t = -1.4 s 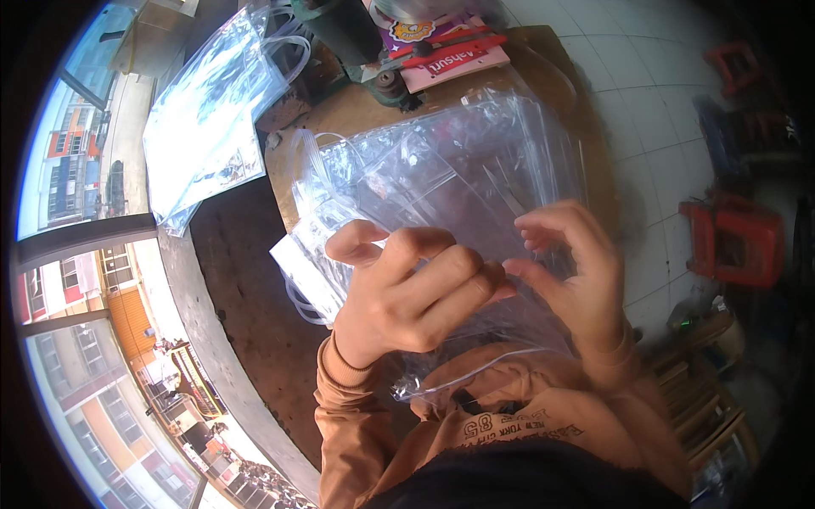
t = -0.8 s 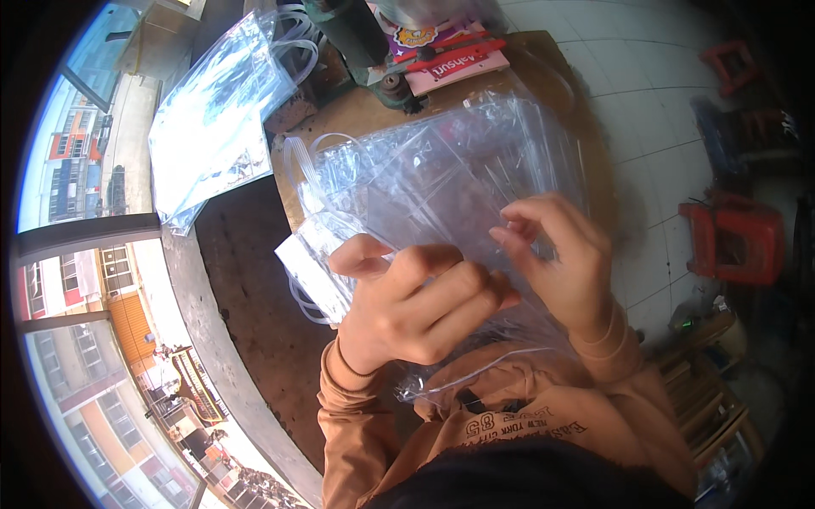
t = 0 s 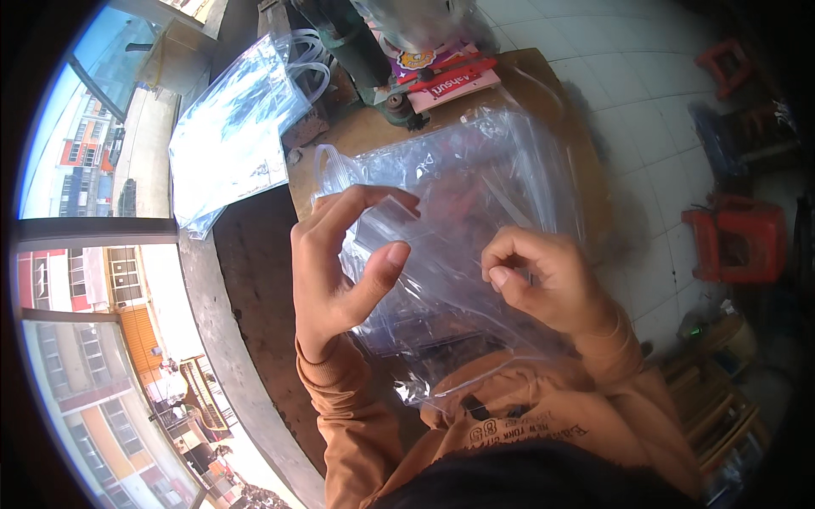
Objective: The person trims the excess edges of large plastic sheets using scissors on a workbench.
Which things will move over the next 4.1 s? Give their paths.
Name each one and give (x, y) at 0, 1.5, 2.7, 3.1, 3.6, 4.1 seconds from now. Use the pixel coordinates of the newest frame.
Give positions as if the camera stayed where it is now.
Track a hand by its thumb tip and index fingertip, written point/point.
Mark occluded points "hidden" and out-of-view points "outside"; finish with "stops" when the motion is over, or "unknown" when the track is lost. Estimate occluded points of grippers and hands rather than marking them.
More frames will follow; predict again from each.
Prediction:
black-handled scissors: (520, 219) (534, 304) (512, 304) (513, 307) (518, 312) (536, 218)
clear folded plastic sheet: (452, 286) (377, 266) stops
left hand: (403, 255)/(387, 202) (504, 326)/(499, 318) (494, 324)/(495, 305) (493, 327)/(494, 304) (492, 334)/(496, 310) (470, 350)/(460, 343)
right hand: (493, 275)/(493, 271) (553, 355)/(535, 335) (527, 362)/(515, 325) (522, 364)/(514, 329) (526, 369)/(518, 331) (562, 271)/(568, 237)

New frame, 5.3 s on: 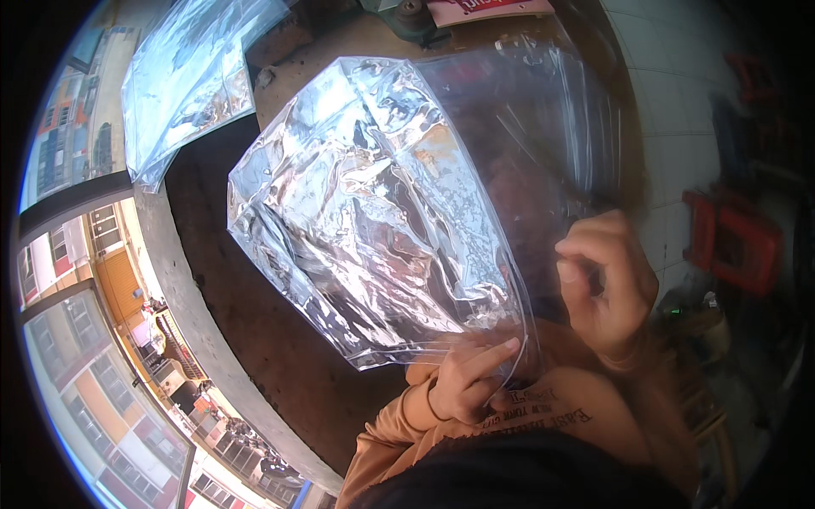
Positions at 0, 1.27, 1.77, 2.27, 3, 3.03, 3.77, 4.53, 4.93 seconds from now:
black-handled scissors: (550, 181) (566, 200) (581, 292) (570, 275) (567, 279) (567, 279) (568, 282) stops
clear folded plastic sheet: (382, 223) (413, 220) (414, 221) (406, 215) (401, 221) (401, 221) (403, 219) (414, 221) (415, 224)
left hand: (509, 390)/(495, 377) (496, 235)/(511, 227) (515, 245)/(524, 234) (538, 288)/(524, 240) (540, 313)/(548, 259) (540, 314)/(549, 260) (538, 333)/(563, 287) (551, 321)/(568, 296) (560, 325)/(569, 294)
right hand: (549, 265)/(558, 245) (574, 241)/(585, 196) (587, 353)/(579, 314) (579, 324)/(564, 303) (569, 330)/(563, 299) (569, 329)/(562, 299) (575, 343)/(565, 303) (580, 352)/(563, 307) (578, 357)/(563, 308)

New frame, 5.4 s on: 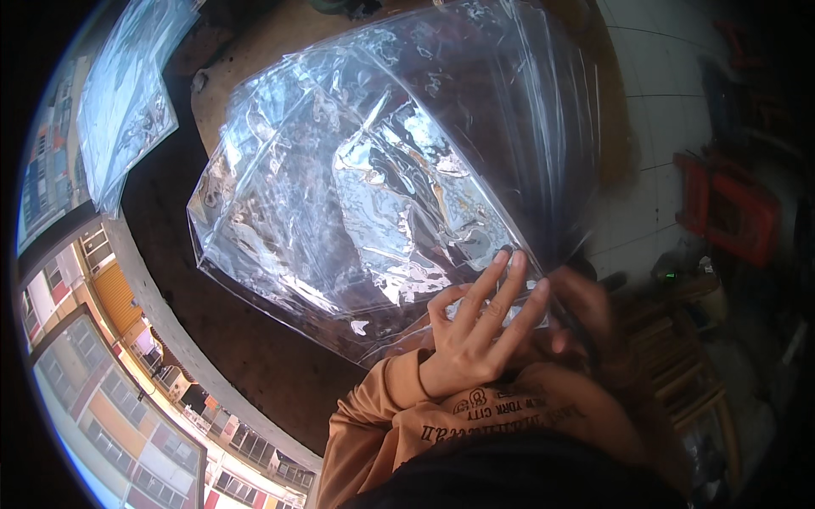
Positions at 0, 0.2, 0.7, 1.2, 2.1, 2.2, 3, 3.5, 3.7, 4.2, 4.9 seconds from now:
black-handled scissors: (540, 272) (536, 265) (528, 130) (528, 130) (528, 130) (528, 130) (528, 130) (519, 138) (540, 128) (566, 293) (551, 263)
clear folded plastic sheet: (359, 211) (351, 210) (347, 211) (347, 210) (359, 190) (357, 196) (358, 212) (362, 211) (363, 209) (363, 213) (360, 200)
left hand: (546, 322)/(536, 283) (509, 319)/(506, 294) (438, 341)/(434, 325) (475, 347)/(483, 310) (467, 338)/(486, 303) (458, 326)/(464, 283) (482, 231)/(483, 214) (485, 213)/(486, 206) (479, 216)/(489, 209) (484, 219)/(484, 189) (488, 220)/(475, 171)
right hand: (544, 350)/(536, 290) (544, 332)/(550, 272) (548, 223)/(565, 183) (505, 286)/(506, 275) (520, 170)/(524, 156) (513, 206)/(520, 179) (509, 237)/(523, 234) (549, 210)/(559, 150) (562, 206)/(572, 143) (572, 366)/(572, 327) (546, 312)/(547, 292)

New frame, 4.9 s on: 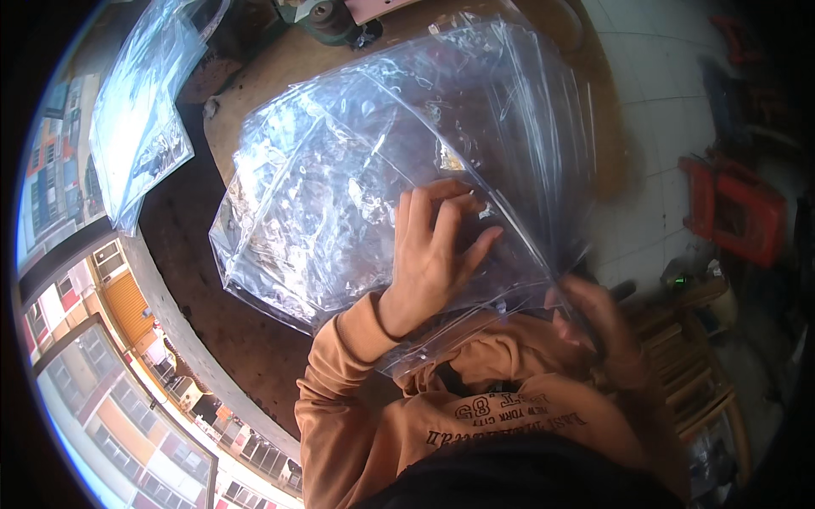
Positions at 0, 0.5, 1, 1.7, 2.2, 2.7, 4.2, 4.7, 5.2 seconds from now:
black-handled scissors: (553, 280) (544, 270) (545, 268) (544, 283) (555, 320) (554, 292) (551, 280) (550, 132) (548, 153)
clear folded plastic sheet: (372, 223) (366, 217) (368, 215) (364, 219) (362, 227) (367, 218) (365, 208) (358, 208) (342, 201)
left hand: (494, 239)/(480, 194) (494, 279)/(516, 239) (490, 275)/(520, 236) (535, 318)/(519, 250) (538, 327)/(524, 259) (530, 299)/(529, 247) (529, 318)/(528, 255) (464, 342)/(472, 281) (470, 357)/(479, 303)
right hand: (550, 326)/(551, 306) (555, 331)/(551, 301) (544, 330)/(551, 298) (556, 341)/(543, 313) (564, 366)/(547, 319) (553, 339)/(543, 295) (545, 337)/(539, 285) (567, 202)/(586, 161) (505, 285)/(496, 273)

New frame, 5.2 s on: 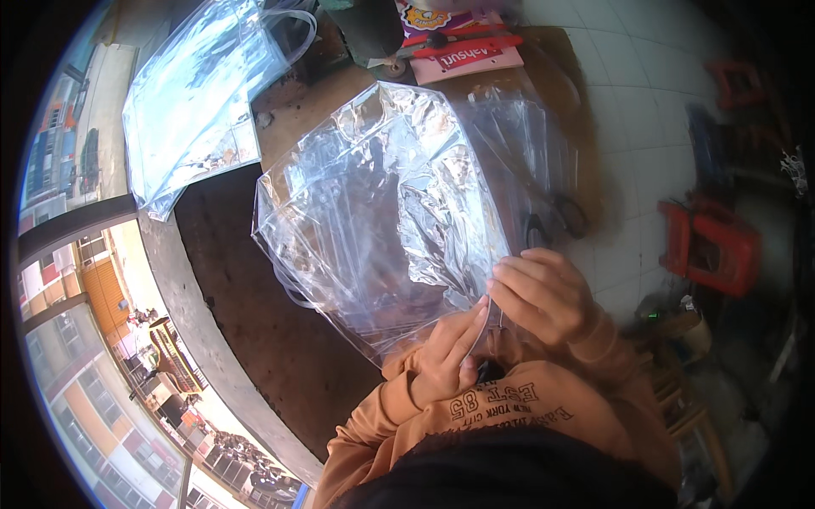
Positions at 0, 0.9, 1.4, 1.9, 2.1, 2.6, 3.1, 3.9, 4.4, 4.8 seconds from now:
clear folded plastic sheet: (385, 223) (407, 215) (404, 218) (403, 223) (404, 222) (394, 223) (423, 234) (404, 225) (402, 227) (399, 220)
left hand: (472, 351)/(481, 310) (472, 359)/(485, 325) (475, 357)/(488, 323) (488, 354)/(506, 322) (492, 354)/(511, 323) (488, 323)/(508, 288) (444, 219)/(458, 211) (488, 236)/(491, 224) (488, 239)/(494, 228) (490, 241)/(495, 229)
right hand: (504, 294)/(498, 284) (556, 35)/(566, 35) (597, 203)/(606, 180) (512, 205)/(511, 185) (515, 206)/(515, 194) (500, 224)/(499, 201) (485, 251)/(480, 234) (516, 238)/(524, 234) (545, 238)/(562, 199) (547, 243)/(559, 192)

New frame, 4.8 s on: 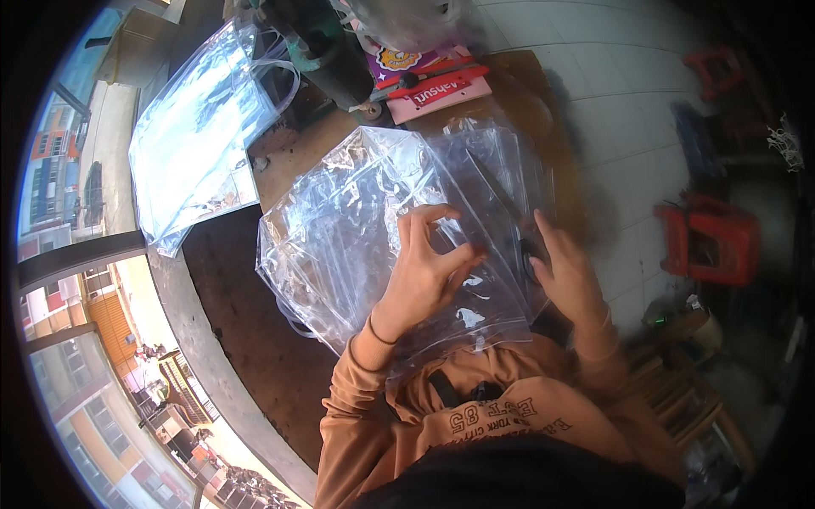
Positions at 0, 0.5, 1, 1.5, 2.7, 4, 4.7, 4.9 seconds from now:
black-handled scissors: (521, 225) (522, 307) (507, 292) (504, 289) (504, 287) (525, 195) stops
clear folded plastic sheet: (388, 252) (380, 251) (381, 253) hidden (381, 251) (373, 254) stops
right hand: (535, 261)/(540, 210) (521, 354)/(524, 327) (512, 329)/(512, 314) (511, 323)/(507, 306) (504, 325)/(510, 302) (531, 240)/(542, 206) (474, 277)/(466, 267) (467, 278)/(459, 271)

